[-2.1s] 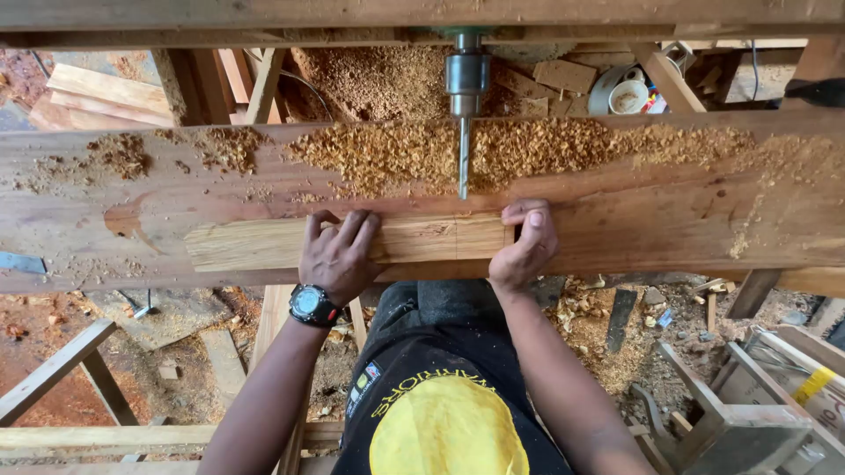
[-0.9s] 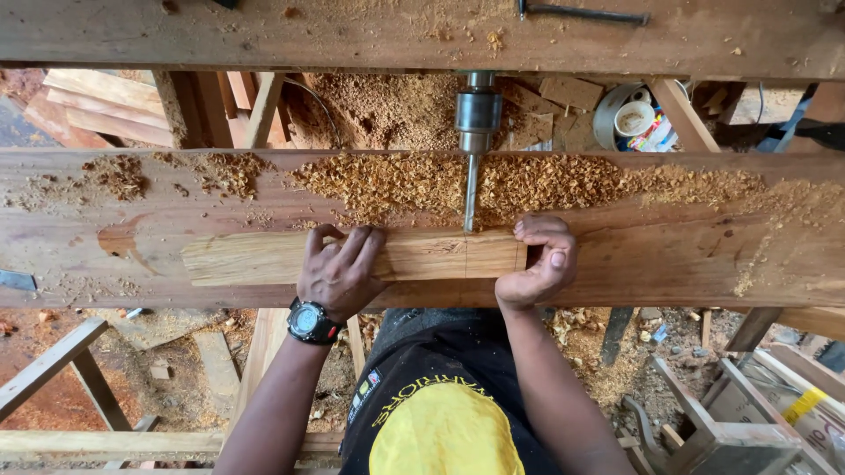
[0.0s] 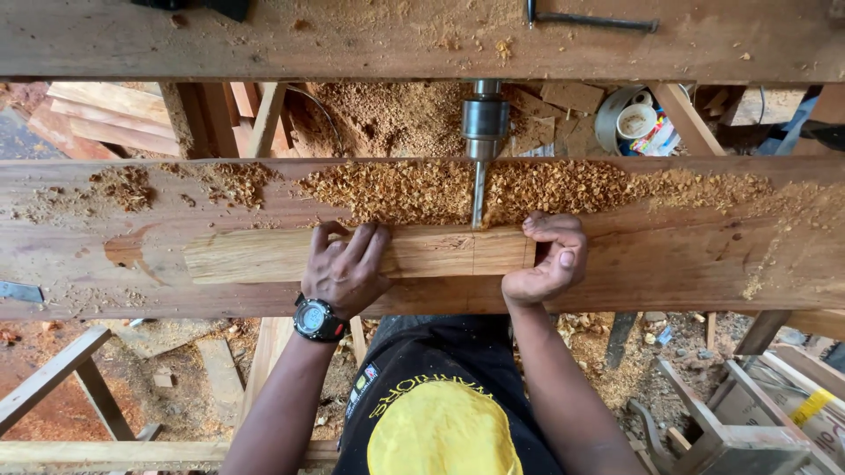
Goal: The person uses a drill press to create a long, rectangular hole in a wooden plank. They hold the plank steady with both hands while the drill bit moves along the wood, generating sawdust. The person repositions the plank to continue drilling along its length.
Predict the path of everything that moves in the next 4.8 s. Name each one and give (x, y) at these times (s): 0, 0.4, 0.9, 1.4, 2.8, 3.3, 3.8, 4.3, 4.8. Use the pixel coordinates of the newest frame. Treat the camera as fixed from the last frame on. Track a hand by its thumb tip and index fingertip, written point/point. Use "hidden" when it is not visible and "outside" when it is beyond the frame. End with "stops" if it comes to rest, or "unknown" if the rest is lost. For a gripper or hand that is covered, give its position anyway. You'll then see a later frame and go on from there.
light wooden plank: (358, 255) (357, 250) (357, 247) (349, 269) (349, 259) (349, 255) (350, 250) (348, 251) (341, 266)
left hand: (376, 268)/(386, 235) (377, 264)/(387, 230) (399, 257)/(390, 222) (386, 276)/(387, 248) (377, 271)/(383, 236) (369, 268)/(379, 232) (366, 264)/(377, 228) (392, 260)/(401, 223) (390, 283)/(395, 248)
right hand: (570, 257)/(540, 244) (572, 250)/(540, 237) (564, 222)/(539, 227) (569, 275)/(527, 269) (561, 269)/(529, 257) (564, 261)/(530, 248) (566, 254)/(532, 238) (559, 224)/(526, 234) (556, 250)/(521, 266)

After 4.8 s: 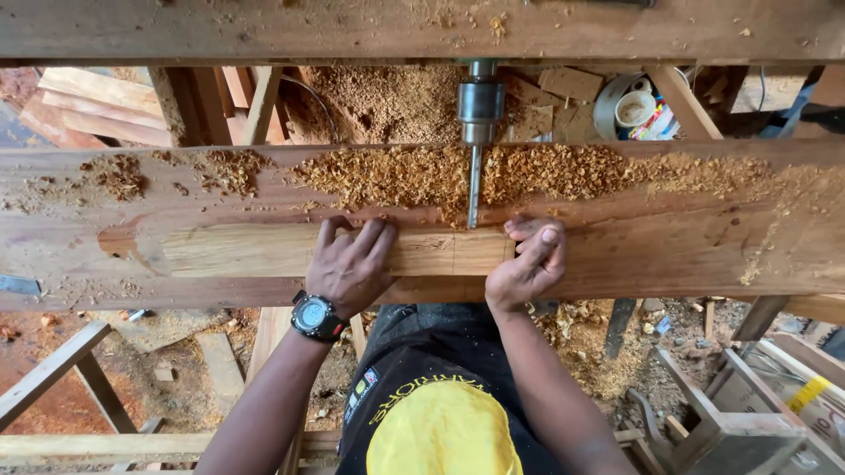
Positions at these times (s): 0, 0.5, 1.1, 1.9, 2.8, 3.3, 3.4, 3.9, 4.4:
left hand: (387, 269)/(392, 233) (379, 264)/(391, 229) (377, 259)/(391, 225) (375, 250)/(391, 217) (382, 263)/(390, 228) (384, 260)/(388, 230) (386, 261)/(387, 230) (381, 260)/(385, 227) (378, 260)/(385, 226)
right hand: (554, 232)/(519, 250) (555, 233)/(518, 253) (555, 249)/(518, 252) (553, 241)/(523, 233) (551, 228)/(519, 243) stops

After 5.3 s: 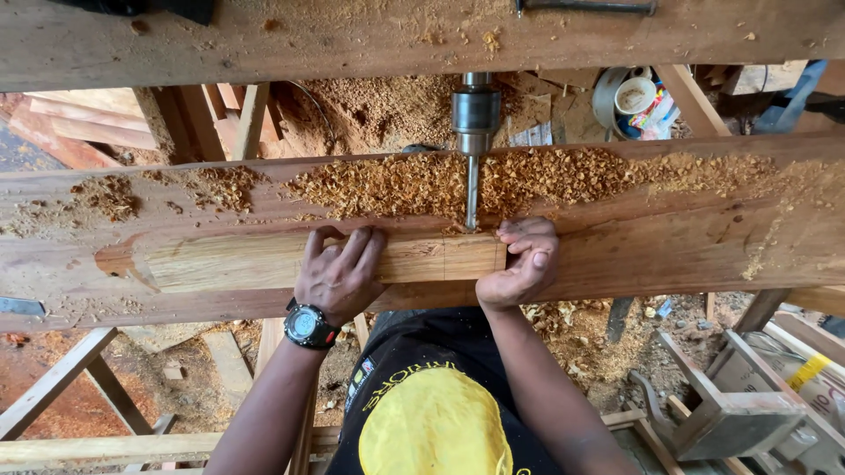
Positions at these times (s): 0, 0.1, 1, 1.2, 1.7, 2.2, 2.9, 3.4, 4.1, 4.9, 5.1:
right hand: (546, 257)/(516, 259) (549, 252)/(520, 254) (540, 258)/(512, 267) (538, 253)/(510, 263) (533, 259)/(506, 266) (538, 257)/(512, 258) (541, 260)/(514, 257) (539, 260)/(511, 255) (542, 248)/(511, 246) (533, 238)/(503, 240) (535, 247)/(505, 248)

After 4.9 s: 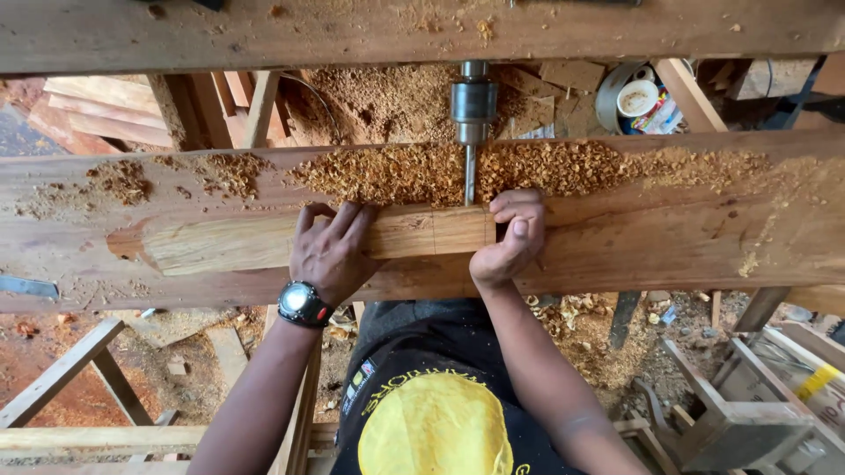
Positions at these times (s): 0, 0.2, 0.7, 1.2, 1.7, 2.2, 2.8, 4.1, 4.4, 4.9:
light wooden plank: (321, 239) (319, 242) (314, 249) (313, 249) (315, 248) (315, 250) (312, 247) (314, 238) (311, 241) (319, 265)
left hand: (378, 249)/(375, 210) (379, 253)/(374, 216) (360, 267)/(368, 231) (360, 264)/(370, 229) (361, 258)/(369, 229) (365, 262)/(370, 230) (362, 257)/(367, 229) (366, 249)/(369, 212) (375, 251)/(369, 211) (372, 277)/(377, 245)
right hand: (526, 223)/(498, 227) (528, 231)/(500, 235) (520, 242)/(495, 248) (519, 241)/(495, 255) (523, 248)/(493, 257) (521, 249)/(491, 255) (518, 245)/(491, 254) (517, 226)/(493, 237) (515, 218)/(487, 217) (523, 276)/(496, 269)

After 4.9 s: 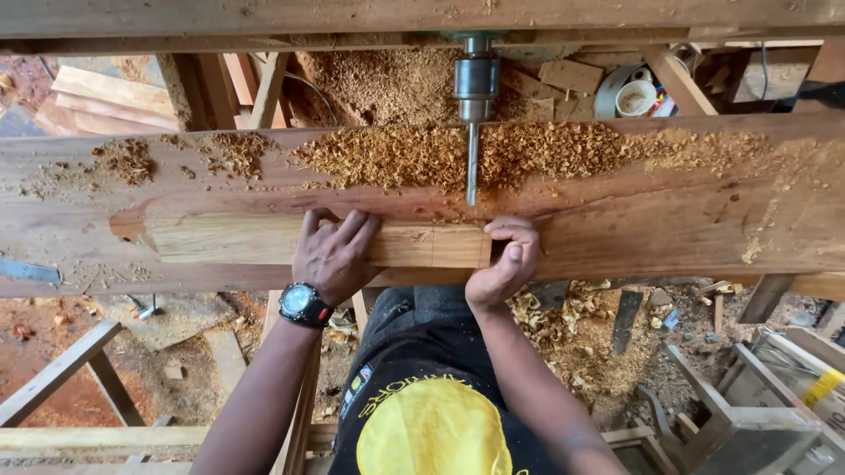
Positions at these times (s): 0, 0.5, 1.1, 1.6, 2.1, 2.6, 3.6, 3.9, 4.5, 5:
light wooden plank: (319, 241) (319, 224) (320, 217) (318, 221) (315, 213) (322, 221) (326, 226) (326, 216) (326, 216) (320, 211)
left hand: (372, 258)/(378, 224) (372, 241)/(378, 206) (374, 233)/(375, 195) (385, 238)/(387, 209) (382, 224)/(389, 192) (385, 232)/(396, 212) (394, 243)/(401, 217) (392, 221)/(400, 201) (388, 218)/(397, 202) (392, 215)/(398, 189)
right hand: (523, 249)/(496, 245) (531, 219)/(501, 217) (530, 198)/(499, 200) (529, 218)/(497, 226) (530, 193)/(497, 202) (533, 225)/(502, 231) (533, 230)/(504, 238) (534, 210)/(505, 219) (539, 215)/(504, 215) (532, 202)/(500, 203)

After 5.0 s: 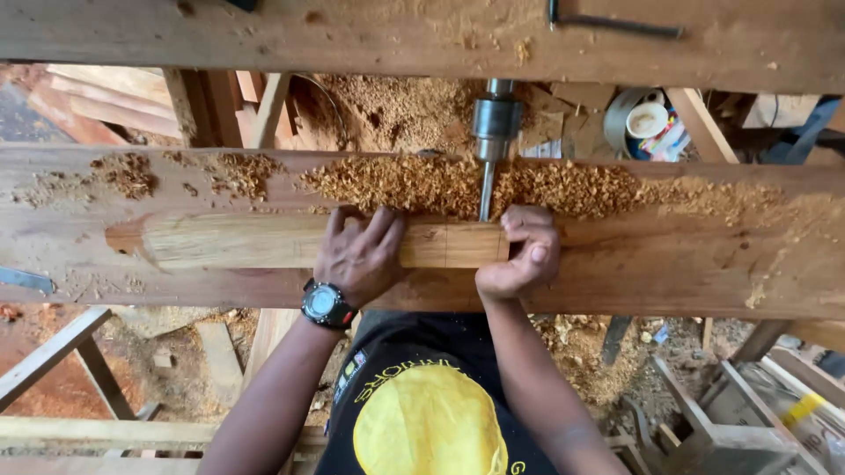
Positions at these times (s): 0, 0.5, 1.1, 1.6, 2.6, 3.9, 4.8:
light wooden plank: (325, 243) (333, 249) (339, 243) (344, 246) (342, 239) (337, 237) (334, 240)
left hand: (398, 246)/(406, 222) (401, 269)/(410, 241) (401, 245)/(412, 226) (414, 249)/(417, 222) (411, 248)/(416, 223) (403, 247)/(414, 225) (398, 243)/(408, 231)
right hand: (544, 251)/(510, 244) (545, 267)/(516, 267) (559, 254)/(523, 249) (555, 235)/(526, 236) (556, 245)/(524, 245) (554, 248)/(522, 245) (546, 246)/(518, 246)

